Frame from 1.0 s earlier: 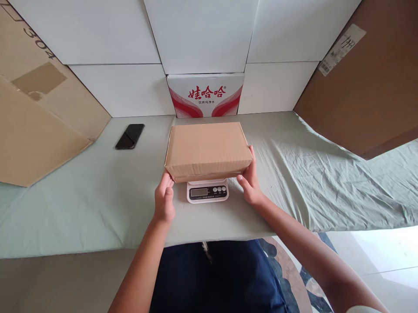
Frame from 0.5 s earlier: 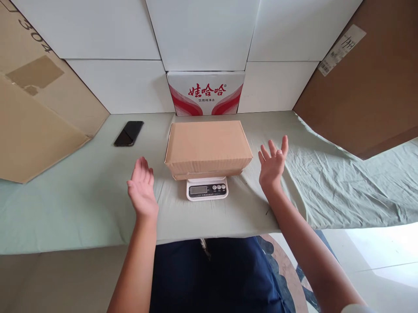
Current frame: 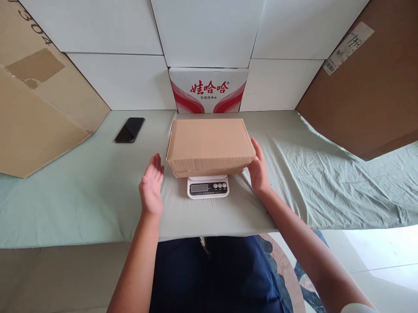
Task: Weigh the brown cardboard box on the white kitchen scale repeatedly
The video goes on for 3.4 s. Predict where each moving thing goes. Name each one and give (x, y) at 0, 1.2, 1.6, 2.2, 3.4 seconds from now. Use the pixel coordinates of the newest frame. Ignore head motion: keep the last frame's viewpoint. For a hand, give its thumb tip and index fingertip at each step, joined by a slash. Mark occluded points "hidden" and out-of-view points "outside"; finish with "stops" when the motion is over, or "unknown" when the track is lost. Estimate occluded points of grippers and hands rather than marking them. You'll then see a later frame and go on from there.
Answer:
brown cardboard box: (210, 147) (206, 120) (207, 124) (207, 124) (209, 145)
left hand: (141, 177)/(156, 156) (174, 133)/(181, 126) (173, 133)/(179, 127) (174, 133)/(180, 128) (164, 182)/(173, 160)
right hand: (252, 156)/(251, 140) (230, 130)/(236, 112) (235, 127)/(242, 115) (233, 131)/(237, 117) (237, 174)/(250, 145)

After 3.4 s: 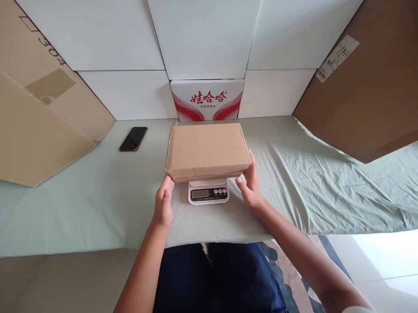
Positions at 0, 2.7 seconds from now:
brown cardboard box: (208, 151) (206, 130)
left hand: (166, 188)/(175, 167) (176, 140)/(176, 133)
right hand: (236, 179)/(248, 151) (235, 134)/(244, 118)

